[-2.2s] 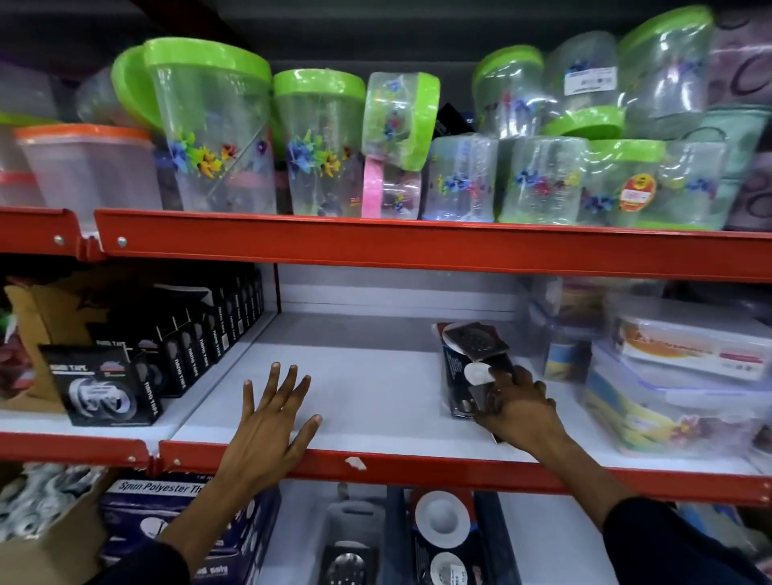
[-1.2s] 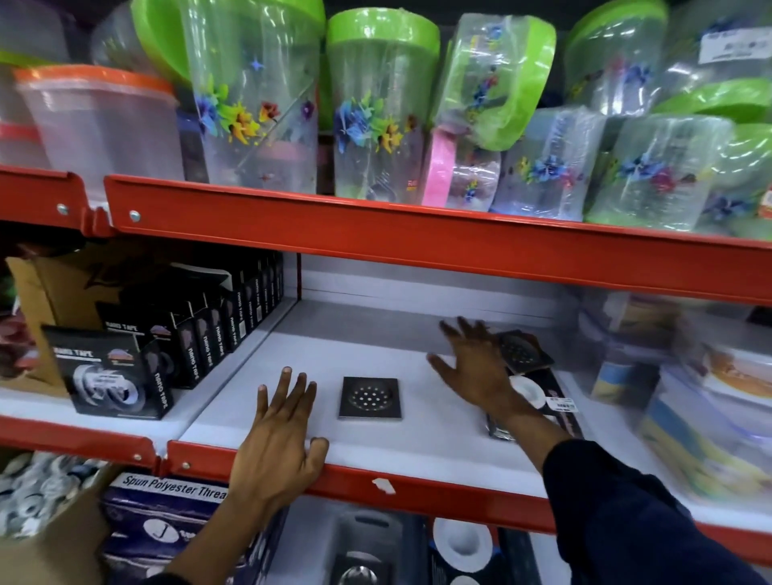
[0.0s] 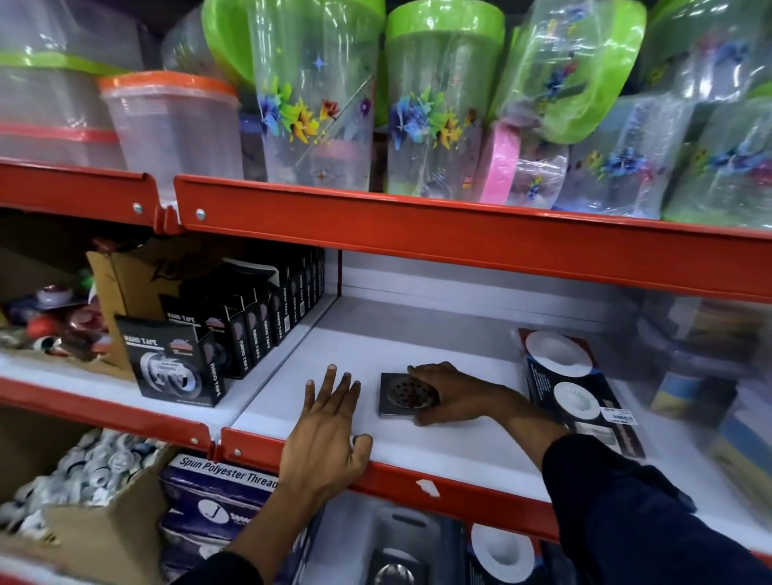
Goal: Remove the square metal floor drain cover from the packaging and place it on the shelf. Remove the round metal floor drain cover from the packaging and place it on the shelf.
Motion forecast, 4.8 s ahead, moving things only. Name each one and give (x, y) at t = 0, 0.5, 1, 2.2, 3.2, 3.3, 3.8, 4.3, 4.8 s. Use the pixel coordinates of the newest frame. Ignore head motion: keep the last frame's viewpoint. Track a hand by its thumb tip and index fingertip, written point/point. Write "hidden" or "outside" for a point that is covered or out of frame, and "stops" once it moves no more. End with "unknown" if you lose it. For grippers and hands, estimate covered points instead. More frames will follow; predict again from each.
square metal floor drain cover: (408, 393) (414, 394) (421, 395) (414, 396) (426, 537) outside (391, 583) outside outside
packaged white sink strainer set: (574, 392) (574, 392) (578, 391) (560, 421) stops
left hand: (362, 432)/(356, 380) (462, 422)/(448, 367) (567, 419)/(556, 399) (363, 417)/(359, 367) (356, 423)/(349, 375) stops
right hand: (417, 419)/(414, 365) (516, 408)/(542, 363) (633, 418)/(637, 412) (420, 418)/(420, 359) outside/(420, 495) outside/(408, 549) outside/(407, 549) (399, 535)/(389, 515) (406, 423)/(405, 369)

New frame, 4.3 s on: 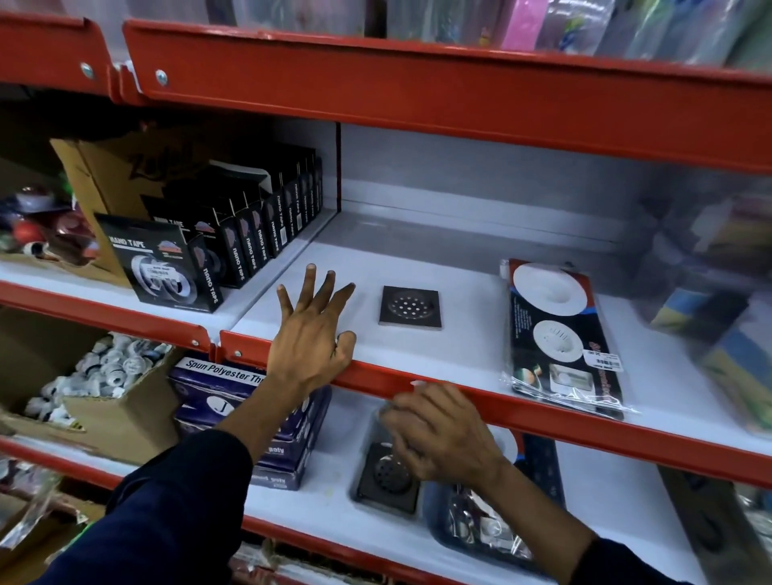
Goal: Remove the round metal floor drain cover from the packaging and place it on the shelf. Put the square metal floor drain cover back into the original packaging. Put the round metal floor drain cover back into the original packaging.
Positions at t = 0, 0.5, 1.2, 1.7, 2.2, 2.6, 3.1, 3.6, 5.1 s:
square metal floor drain cover: (410, 306) (403, 306) (409, 432) (389, 470) (393, 480) stops
packaged white sink strainer set: (558, 334) (558, 334) (558, 334) (558, 334) (558, 334) (558, 334) (560, 333) (572, 373) (543, 540)
left hand: (351, 326)/(348, 284) (348, 329)/(347, 282) (348, 329)/(347, 286) (344, 331)/(346, 287) (347, 328)/(347, 288) (381, 342)/(375, 296) (532, 347)/(528, 339) (524, 401)/(517, 373) (558, 396)/(541, 350)
right hand: (393, 425)/(383, 408) (403, 331)/(404, 281) (416, 486)/(406, 401) (394, 497)/(398, 441) (390, 462)/(381, 436) (475, 380)/(487, 326) (618, 364)/(617, 361) (662, 436)/(675, 396) (627, 395)/(629, 370)

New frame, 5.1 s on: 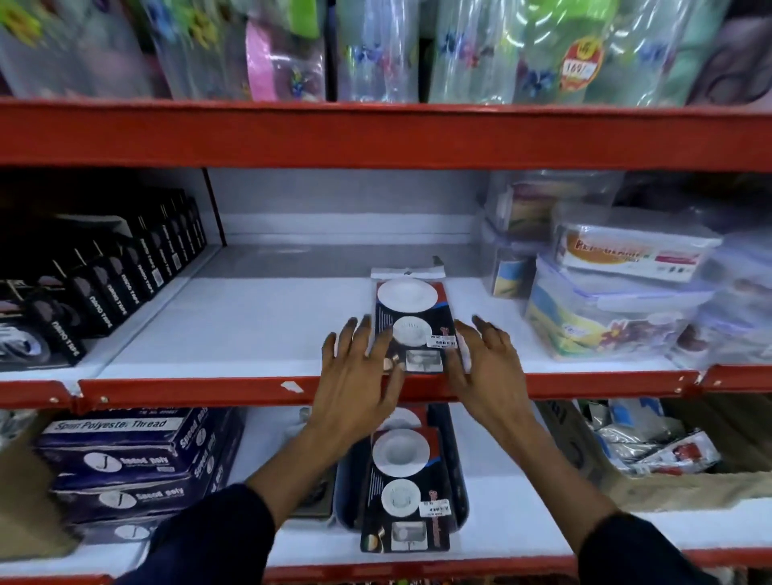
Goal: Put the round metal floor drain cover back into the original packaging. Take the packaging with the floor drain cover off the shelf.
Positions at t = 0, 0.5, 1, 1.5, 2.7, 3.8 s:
packaged white sink strainer set: (411, 323) (415, 310) (405, 437) (406, 513) (399, 460) (393, 458)
left hand: (398, 363)/(385, 330) (380, 327)/(366, 307) (359, 505)/(360, 473) (366, 566)/(368, 520) (370, 480)/(367, 444) (304, 528)/(314, 514)
right hand: (454, 351)/(458, 331) (461, 323)/(466, 309) (469, 496)/(461, 478) (460, 554)/(456, 536) (436, 483)/(434, 468) (397, 551)/(408, 542)

